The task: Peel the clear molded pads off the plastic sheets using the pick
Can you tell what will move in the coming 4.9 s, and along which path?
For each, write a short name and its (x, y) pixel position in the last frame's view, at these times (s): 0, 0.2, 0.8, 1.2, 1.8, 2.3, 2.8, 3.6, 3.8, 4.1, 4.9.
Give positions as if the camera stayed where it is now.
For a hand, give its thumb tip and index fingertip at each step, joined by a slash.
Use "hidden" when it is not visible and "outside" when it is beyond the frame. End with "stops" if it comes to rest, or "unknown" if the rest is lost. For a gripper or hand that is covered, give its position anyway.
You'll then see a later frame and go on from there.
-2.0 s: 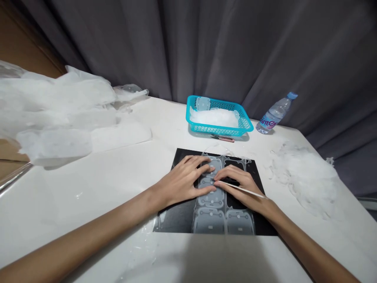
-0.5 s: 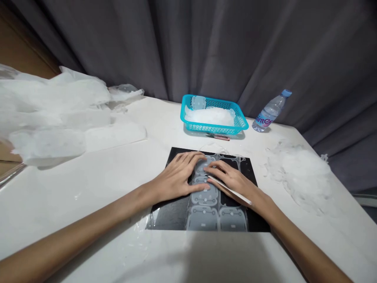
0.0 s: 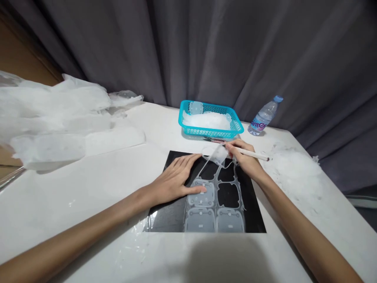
white flat pick: (247, 153) (249, 156) (229, 174) (212, 173) (205, 157) (228, 169) (231, 172) (234, 171) (226, 169) (218, 159) (242, 200)
clear molded pad: (219, 155) (213, 160) (203, 179) (207, 186) (209, 184) (208, 178) (206, 181) (208, 178) (206, 172) (208, 161) (208, 164)
left hand: (206, 190)/(203, 156) (201, 170)/(196, 169) (204, 175)/(204, 175) (206, 176)/(206, 182) (203, 186)/(200, 193) (202, 184)/(201, 186) (203, 185)/(201, 185) (208, 187)/(206, 176) (212, 193)/(204, 165) (212, 197)/(209, 175) (199, 207)/(208, 192)
right hand: (228, 144)/(227, 151) (220, 157)/(219, 163) (214, 158)/(205, 159) (200, 171)/(202, 174) (207, 153)/(208, 158) (210, 168)/(209, 173) (213, 176)/(213, 176) (214, 173)/(215, 173) (212, 165)/(212, 167) (214, 152)/(213, 155) (214, 199)/(213, 199)

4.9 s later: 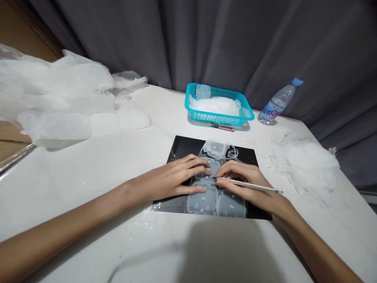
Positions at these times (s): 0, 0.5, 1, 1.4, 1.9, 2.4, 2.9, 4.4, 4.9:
white flat pick: (249, 185) (238, 191) (242, 198) (238, 200) (235, 207) (257, 156) (261, 195) (233, 170) (231, 184)
clear molded pad: (208, 168) (208, 168) (208, 168) (208, 168) (205, 170) (222, 149) (197, 190) (204, 181) (200, 184)
left hand: (203, 191)/(213, 177) (204, 196)/(208, 173) (205, 196)/(207, 174) (205, 196)/(207, 173) (207, 195)/(209, 164) (206, 193)/(207, 154) (207, 171)/(201, 176) (206, 173)/(196, 178) (216, 180)/(197, 171)
right hand: (220, 183)/(218, 183) (213, 187)/(209, 189) (217, 190)/(211, 190) (214, 190)/(210, 189) (211, 188)/(202, 179) (239, 142)/(233, 143) (219, 188)/(206, 185) (224, 157)/(219, 161) (217, 176)/(212, 176)

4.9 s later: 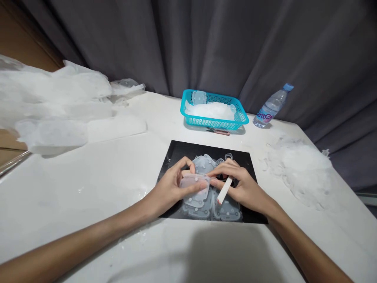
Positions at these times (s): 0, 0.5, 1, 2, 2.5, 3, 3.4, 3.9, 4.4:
white flat pick: (225, 189) (222, 192) (230, 191) (231, 206) (233, 207) (227, 220) (228, 212) (237, 215) (235, 213)
clear molded pad: (195, 189) (197, 199) (195, 190) (195, 182) (197, 181) (201, 181) (198, 185) (200, 181) (204, 179)
left hand: (210, 185)/(192, 176) (212, 194)/(198, 184) (207, 188)/(197, 182) (201, 187)/(200, 182) (202, 185)/(200, 180) (204, 179)/(200, 177) (204, 184)/(207, 187) (202, 182)/(210, 180) (205, 184)/(204, 183)
right hand: (211, 181)/(207, 180) (210, 183)/(207, 184) (213, 183)/(209, 186) (213, 183)/(212, 180) (214, 183)/(213, 183) (215, 187)/(213, 190) (211, 184)/(207, 176) (216, 184)/(215, 184) (216, 183)/(216, 170)

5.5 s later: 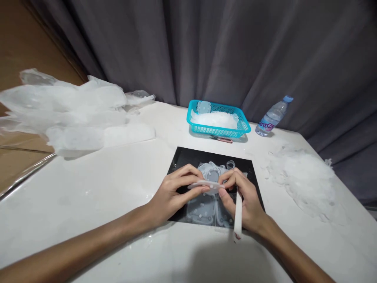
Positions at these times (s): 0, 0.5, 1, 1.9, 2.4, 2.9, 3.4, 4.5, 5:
white flat pick: (239, 212) (239, 226) (236, 220) (233, 198) (229, 181) (259, 172) (252, 191) (254, 201) (250, 204)
clear molded plastic sheet: (216, 197) (216, 197) (216, 197) (216, 197) (216, 197) (221, 187) (208, 171) stops
clear molded pad: (206, 186) (209, 186) (206, 191) (197, 178) (204, 108) hidden hidden hidden hidden
left hand: (204, 188)/(210, 188) (207, 187)/(214, 184) (209, 196)/(215, 194) (203, 176)/(202, 178) (208, 103)/(206, 105) (218, 204)/(227, 191) (195, 176)/(210, 173) (211, 213)/(219, 195) (212, 213)/(219, 195)
right hand: (221, 189)/(228, 194) (222, 193)/(226, 199) (216, 193)/(214, 193) (223, 181)/(221, 170) (230, 166)/(228, 170) (248, 157)/(236, 157) (225, 183)/(224, 186) (229, 195)/(228, 196) (227, 199)/(223, 199)

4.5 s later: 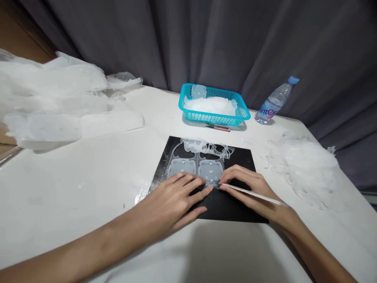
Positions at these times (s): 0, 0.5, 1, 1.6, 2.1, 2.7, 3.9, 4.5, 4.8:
white flat pick: (252, 194) (248, 197) (257, 200) (245, 211) (248, 205) (260, 201) (223, 172) (227, 199) (232, 204)
clear molded plastic sheet: (199, 163) (199, 163) (199, 163) (199, 163) (199, 163) (199, 163) (208, 163) (213, 160) (214, 162)
clear molded pad: (210, 172) (210, 172) (210, 172) (210, 172) (209, 168) (208, 166) (198, 182) (196, 171) (197, 173)
left hand: (205, 208)/(214, 189) (206, 208)/(214, 189) (206, 209)/(215, 190) (201, 210)/(214, 187) (202, 212)/(214, 189) (196, 161)/(198, 175) (194, 187)/(206, 181) (193, 158)/(197, 166) (193, 158)/(201, 165)
right hand: (225, 189)/(223, 190) (222, 192)/(218, 192) (228, 190)/(222, 193) (224, 193)/(215, 194) (223, 179)/(211, 172) (225, 178)/(215, 169) (222, 158)/(221, 162) (217, 181)/(216, 173) (224, 186)/(219, 190)

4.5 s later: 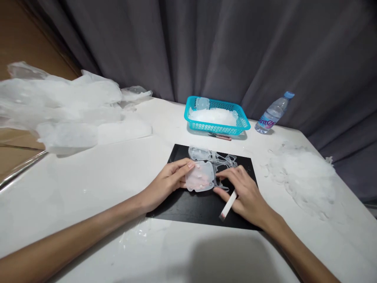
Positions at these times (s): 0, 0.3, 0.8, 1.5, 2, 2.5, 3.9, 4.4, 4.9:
white flat pick: (229, 204) (233, 210) (237, 211) (230, 211) (224, 220) (225, 216) (248, 207) (245, 213) (252, 217)
clear molded plastic sheet: (215, 167) (216, 168) (217, 174) (217, 171) stops
clear molded pad: (200, 177) (201, 178) (203, 181) (205, 179) (205, 173) (201, 111) hidden hidden hidden
left hand: (198, 164)/(201, 172) (198, 164)/(204, 171) (193, 159)/(209, 171) (193, 159)/(209, 171) (196, 155)/(211, 166) (202, 110)/(203, 107) (203, 222)/(213, 202) (207, 228)/(214, 205) (207, 229)/(214, 206)
right hand: (219, 187)/(218, 179) (225, 192)/(221, 196) (226, 195)/(235, 207) (220, 197)/(221, 196) (221, 198)/(223, 204) (218, 195)/(219, 197) (219, 201)/(217, 203) (218, 204)/(214, 205) (223, 205)/(218, 206)

